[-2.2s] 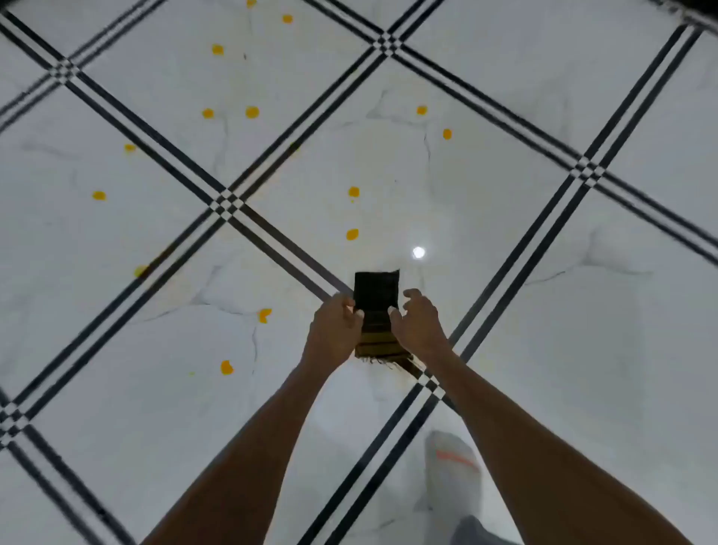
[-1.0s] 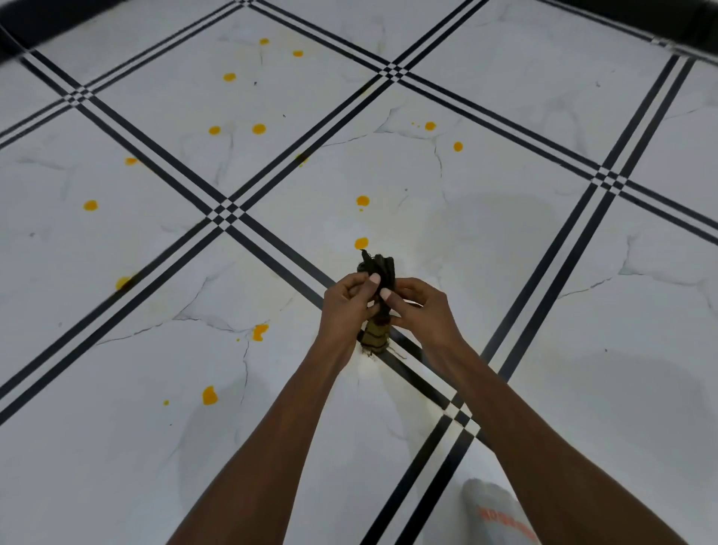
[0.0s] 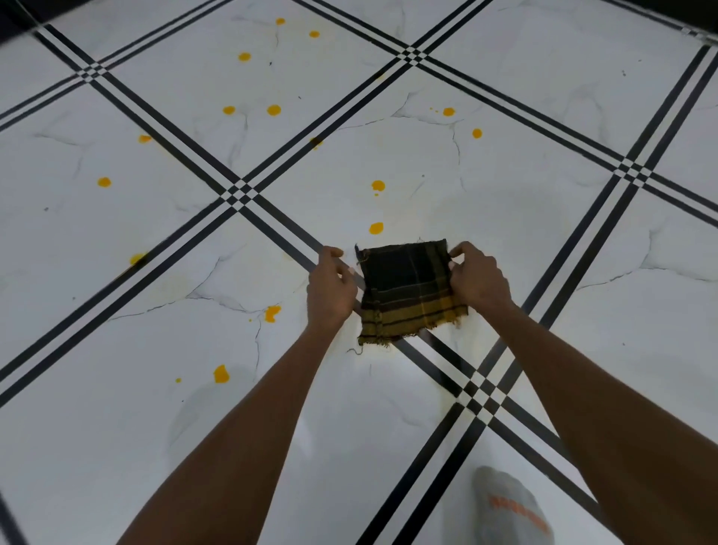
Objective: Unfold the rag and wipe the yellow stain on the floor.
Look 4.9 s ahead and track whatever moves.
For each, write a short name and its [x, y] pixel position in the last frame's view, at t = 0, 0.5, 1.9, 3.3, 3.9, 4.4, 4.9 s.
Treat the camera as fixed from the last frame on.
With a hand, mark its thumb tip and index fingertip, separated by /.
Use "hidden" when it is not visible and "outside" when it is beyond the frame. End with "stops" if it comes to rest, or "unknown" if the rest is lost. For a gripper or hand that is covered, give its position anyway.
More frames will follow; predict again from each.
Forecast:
black and yellow plaid rag: [408, 291] [384, 287] [241, 382] [288, 325] [395, 271] [402, 263] [388, 248]
left hand: [348, 270]/[341, 255] [234, 299]/[238, 296] [135, 355]/[129, 327] [140, 357]/[132, 329] [243, 304]/[241, 277] [297, 266]/[293, 240] [309, 248]/[304, 223]
right hand: [452, 260]/[453, 255] [354, 286]/[359, 256] [224, 398]/[198, 377] [268, 337]/[250, 307] [369, 271]/[371, 240] [381, 264]/[375, 236] [374, 254]/[360, 229]

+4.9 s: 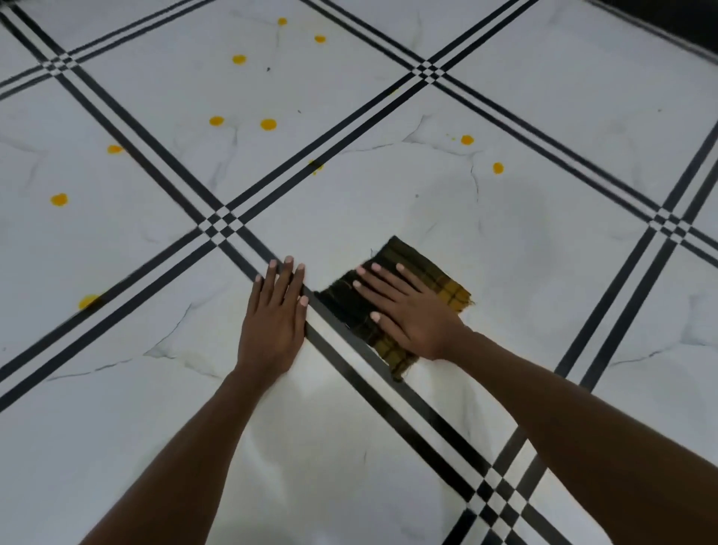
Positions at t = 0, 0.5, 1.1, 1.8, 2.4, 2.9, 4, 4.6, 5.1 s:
black and yellow plaid rag: [394, 303] [371, 287] [373, 292] [414, 290] [377, 236] [374, 221] [354, 158] [375, 173] [481, 179]
left hand: [299, 298]/[295, 266] [302, 295]/[298, 264] [351, 268]/[339, 249] [337, 267]/[343, 256] [278, 266]/[274, 241] [284, 265]/[274, 236] [282, 221]/[267, 194] [284, 221]/[269, 196] [401, 195]/[398, 171]
right hand: [377, 309]/[361, 278] [346, 283]/[342, 257] [394, 263]/[395, 260] [409, 300]/[412, 303] [354, 236]/[358, 208] [350, 222]/[358, 195] [337, 155]/[338, 136] [354, 170]/[357, 151] [465, 169]/[474, 151]

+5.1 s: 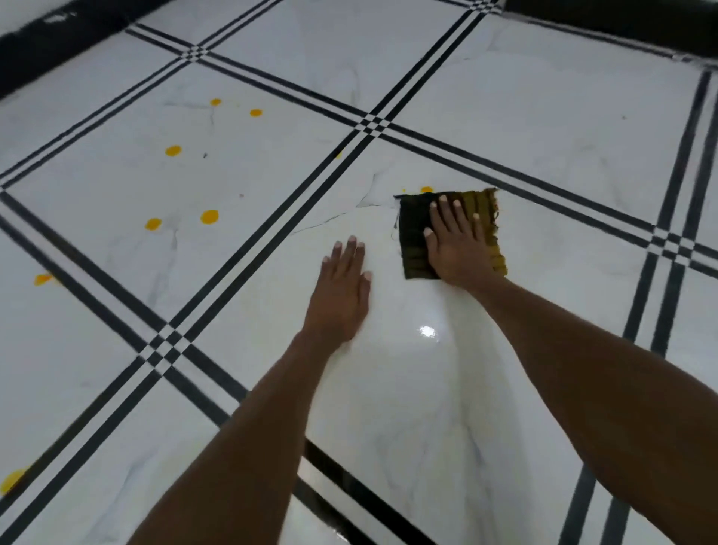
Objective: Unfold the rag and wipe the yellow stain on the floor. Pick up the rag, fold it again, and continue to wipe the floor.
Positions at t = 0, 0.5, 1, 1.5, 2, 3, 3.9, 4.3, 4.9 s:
black and yellow plaid rag: [450, 235] [426, 236] [403, 226] [391, 214] [400, 270] [369, 178] [353, 205] [336, 199] [342, 240]
left hand: [363, 276]/[356, 246] [371, 274]/[363, 241] [371, 274]/[361, 243] [371, 274]/[363, 244] [323, 277]/[317, 246] [314, 242]/[305, 214] [314, 241]/[306, 217] [314, 240]/[308, 220] [320, 218]/[325, 216]
right hand: [429, 229]/[436, 204] [413, 246]/[398, 221] [389, 238]/[378, 213] [373, 226]/[371, 205] [377, 273]/[380, 242] [354, 183]/[342, 166] [337, 214]/[326, 196] [317, 208]/[317, 188] [349, 236]/[344, 223]

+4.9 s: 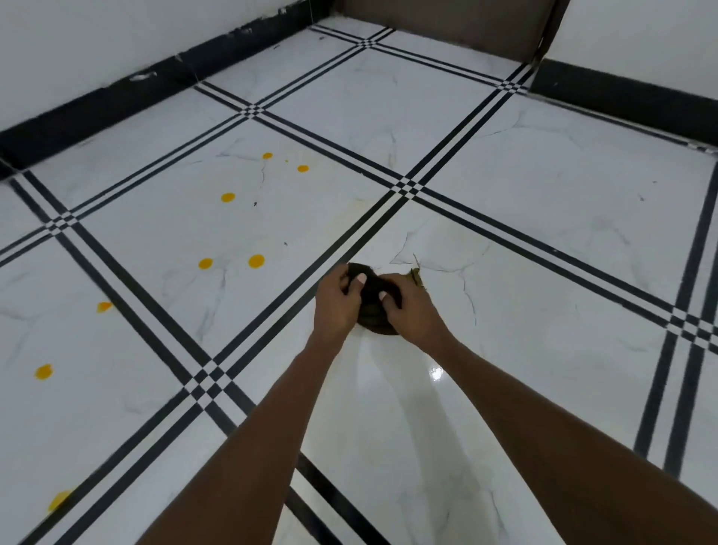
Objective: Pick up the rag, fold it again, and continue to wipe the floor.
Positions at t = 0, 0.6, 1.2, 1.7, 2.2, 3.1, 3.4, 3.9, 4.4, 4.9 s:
black and yellow plaid rag: [377, 298] [384, 274] [393, 285] [410, 267] [391, 270] [430, 287] [420, 296] [407, 290] [426, 230] [443, 52]
left hand: [360, 277]/[364, 275] [379, 280]/[379, 284] [367, 250]/[369, 253] [404, 182]/[407, 189] [320, 171]/[325, 175] [391, 265]/[334, 244] [400, 265]/[338, 226] [394, 276]/[388, 258] [389, 208]/[370, 211] outside/[357, 26]
right hand: [384, 294]/[379, 281] [413, 246]/[372, 262] [419, 285]/[396, 270] [399, 297]/[408, 248] [427, 272]/[415, 275] [452, 239]/[447, 246] [460, 243]/[449, 239] [445, 265]/[440, 247] [463, 205]/[458, 190] outside/[533, 23]

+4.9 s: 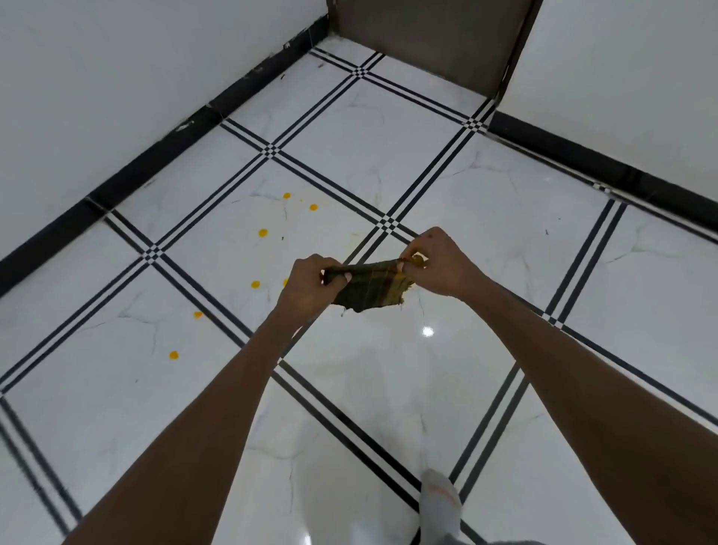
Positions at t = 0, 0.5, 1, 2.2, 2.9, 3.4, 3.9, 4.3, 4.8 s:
black and yellow plaid rag: [371, 284] [202, 317] [12, 428] [195, 424] [196, 396] [189, 362] [177, 357] [223, 348] [205, 351]
left hand: [345, 275]/[345, 273] [128, 253]/[151, 268] outside [160, 402]/[166, 398] [154, 377]/[155, 360] [145, 368]/[148, 354] [139, 360]/[137, 342] [140, 360]/[139, 342] [147, 352]/[148, 332]
right hand: [402, 266]/[403, 266] [238, 271]/[230, 276] [41, 392]/[39, 376] [185, 425]/[190, 428] [177, 391]/[198, 365] [172, 355]/[188, 335] [160, 353]/[170, 333] [208, 337]/[224, 321] [192, 347]/[196, 328]

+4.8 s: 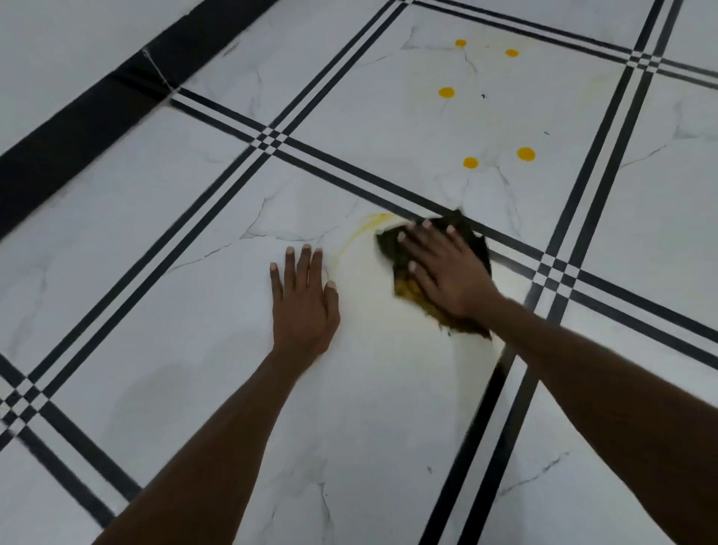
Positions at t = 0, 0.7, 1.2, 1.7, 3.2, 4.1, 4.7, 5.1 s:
black and yellow plaid rag: [436, 271] [407, 221] [376, 277] [409, 300] [449, 259] [507, 145] [482, 218] [525, 159]
left hand: [327, 284]/[313, 253] [308, 251]/[299, 224] [302, 255]/[301, 229] [295, 256]/[296, 227] [416, 228]/[397, 222] [463, 172]/[469, 165] [411, 191]/[406, 173] [410, 192]/[408, 167]
right hand: [413, 264]/[404, 236] [381, 215]/[378, 190] [354, 292]/[334, 261] [388, 312]/[369, 275] [442, 218]/[445, 183] [525, 193]/[524, 171] [466, 211]/[472, 184] [514, 142]/[526, 126]

